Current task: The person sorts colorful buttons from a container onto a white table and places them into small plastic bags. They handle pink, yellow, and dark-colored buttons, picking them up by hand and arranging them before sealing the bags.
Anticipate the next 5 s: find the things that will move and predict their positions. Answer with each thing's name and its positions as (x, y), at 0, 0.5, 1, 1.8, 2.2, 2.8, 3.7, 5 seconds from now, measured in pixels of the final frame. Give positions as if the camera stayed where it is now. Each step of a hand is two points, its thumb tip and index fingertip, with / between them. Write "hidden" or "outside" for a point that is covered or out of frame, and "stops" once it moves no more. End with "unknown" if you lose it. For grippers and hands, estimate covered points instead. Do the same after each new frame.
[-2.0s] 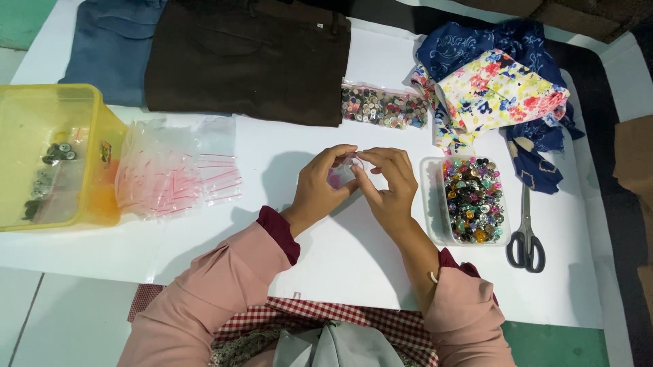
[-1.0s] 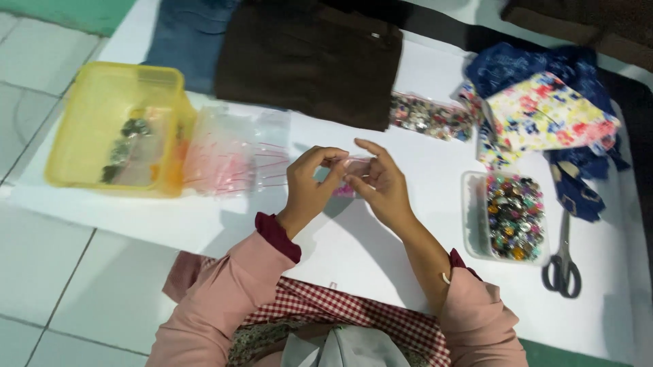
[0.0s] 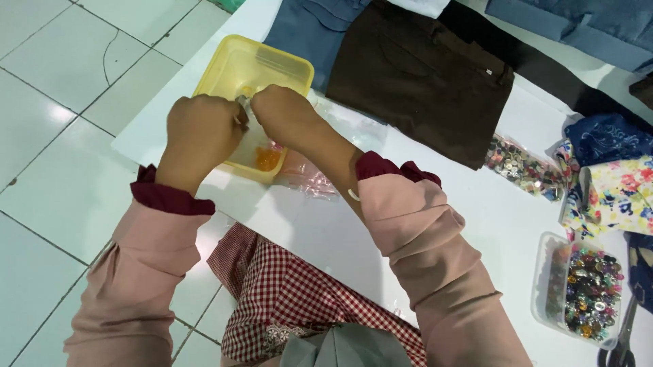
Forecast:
small zip bag with pink buttons: (246, 108) (265, 128) (297, 141) hidden hidden hidden hidden hidden
left hand: (233, 127)/(235, 126) (247, 125)/(251, 118) (449, 176)/(460, 173) (580, 292)/(590, 286) (590, 291)/(597, 283) (584, 294)/(595, 286) (570, 325)/(579, 316) (584, 332)/(584, 327)
right hand: (273, 124)/(270, 125) (275, 116)/(273, 116) (481, 208)/(480, 195) (615, 322)/(620, 308) (617, 320)/(630, 307) (602, 311)/(614, 297) (584, 335)/(587, 323) (609, 340)/(611, 322)

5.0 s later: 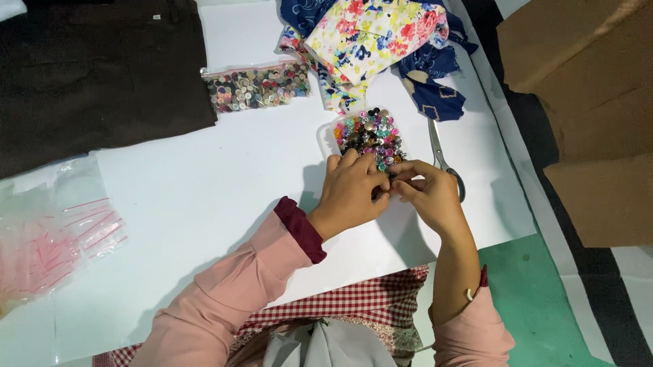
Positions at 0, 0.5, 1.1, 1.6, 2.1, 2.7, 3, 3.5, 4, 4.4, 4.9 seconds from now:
yellow button: hidden hidden hidden hidden (393, 161) (295, 155) (257, 153) (256, 152) stops
left hand: (383, 194)/(381, 190) (377, 192)/(379, 190) (375, 190)/(374, 190) (380, 186)/(378, 186) (378, 173)/(378, 167) (240, 161)/(244, 149) (245, 160)/(247, 152) (243, 163)/(243, 146) (320, 184)/(327, 178) (383, 190)/(382, 190) (383, 185)/(382, 182)
right hand: (399, 186)/(393, 170) (398, 184)/(393, 169) (394, 183)/(389, 168) (396, 180)/(390, 168) (399, 164)/(404, 152) (263, 148)/(259, 135) (260, 153)/(253, 142) (265, 151)/(258, 146) (398, 174)/(389, 167) (398, 191)/(395, 186) (395, 190)/(392, 179)

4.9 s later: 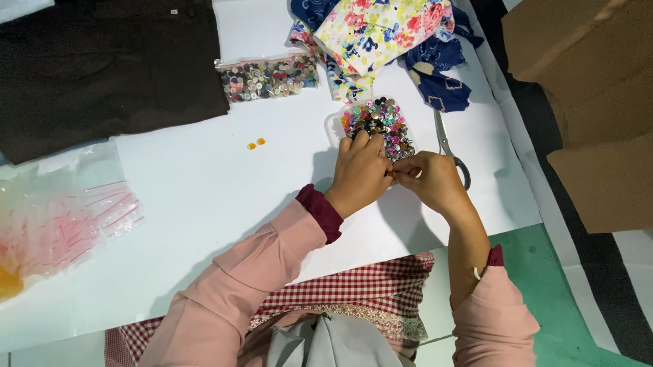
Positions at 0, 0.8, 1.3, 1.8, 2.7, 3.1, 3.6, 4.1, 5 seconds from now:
yellow button: hidden (294, 159) (254, 147) stops
left hand: (386, 174)/(385, 171) (293, 163)/(290, 159) (254, 159)/(250, 156) (257, 159)/(248, 148) (372, 183)/(368, 180) (371, 181)/(369, 178) (379, 183)/(376, 177) (380, 185)/(380, 180) (253, 159)/(249, 157)
right hand: (398, 178)/(394, 168) (345, 164)/(341, 155) (273, 150)/(265, 136) (279, 153)/(269, 140) (406, 178)/(403, 176) (402, 177)/(401, 174) (400, 178)/(400, 178) (388, 184)/(394, 181) (282, 163)/(284, 155)

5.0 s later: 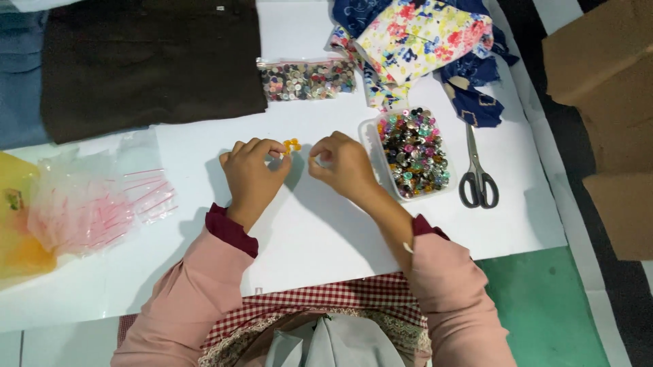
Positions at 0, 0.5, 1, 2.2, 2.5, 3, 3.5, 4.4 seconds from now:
yellow button: hidden hidden hidden hidden hidden hidden (396, 172) (288, 163)
left hand: (284, 157)/(282, 155) (283, 163)/(283, 156) (277, 155)/(278, 146) (403, 174)/(406, 169) (407, 175)/(409, 168) (407, 177)/(408, 171) (395, 180)/(394, 170) (288, 168)/(284, 160)
right hand: (312, 163)/(314, 155) (301, 158)/(299, 147) (324, 148)/(319, 138) (424, 178)/(418, 163) (435, 173)/(428, 163) (428, 182)/(425, 167) (421, 178)/(418, 167) (303, 168)/(304, 158)

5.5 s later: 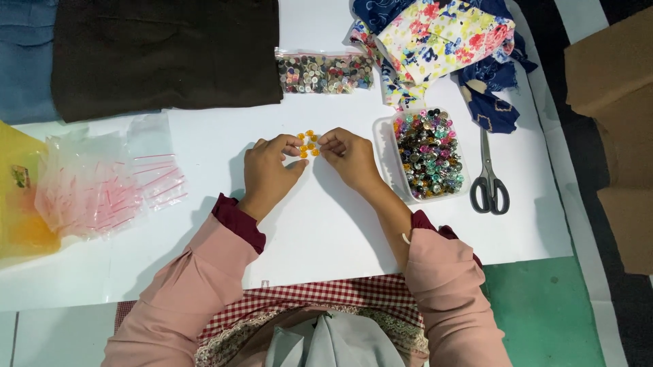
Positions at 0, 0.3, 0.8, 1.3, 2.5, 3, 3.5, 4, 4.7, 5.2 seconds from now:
small clear zip bag: hidden hidden hidden (151, 159) (159, 165) (164, 161) (267, 136) (274, 130) (276, 137) (273, 141)
left hand: (303, 161)/(299, 146) (287, 151)/(281, 134) (152, 169)/(145, 152) (148, 169)/(122, 136) (152, 171)/(115, 132) (178, 165)/(143, 137) (270, 132)/(268, 132) (274, 130)/(270, 132) (286, 145)/(277, 130) (293, 144)/(281, 121)
right hand: (325, 153)/(322, 145) (318, 145)/(315, 138) (198, 164)/(186, 158) (166, 154)/(141, 134) (166, 149)/(160, 148) (182, 145)/(158, 124) (273, 119)/(264, 95) (281, 127)/(278, 123) (286, 137)/(283, 130) (294, 134)/(284, 131)

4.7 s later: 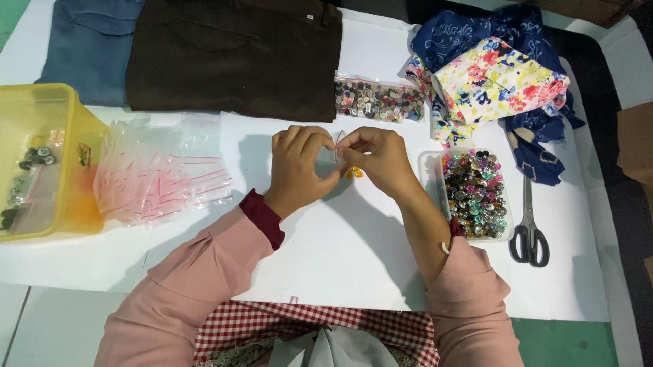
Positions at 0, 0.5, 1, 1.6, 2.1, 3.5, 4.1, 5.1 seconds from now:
left hand: (336, 163)/(333, 148) (342, 164)/(337, 140) (347, 164)/(335, 146) (344, 157)/(330, 139) stops
right hand: (339, 156)/(337, 149) (346, 154)/(338, 150) (348, 146)/(346, 139) (353, 155)/(345, 149) (355, 137)/(353, 124) (352, 152)/(348, 143) (331, 145)/(331, 136) (361, 170)/(359, 162)

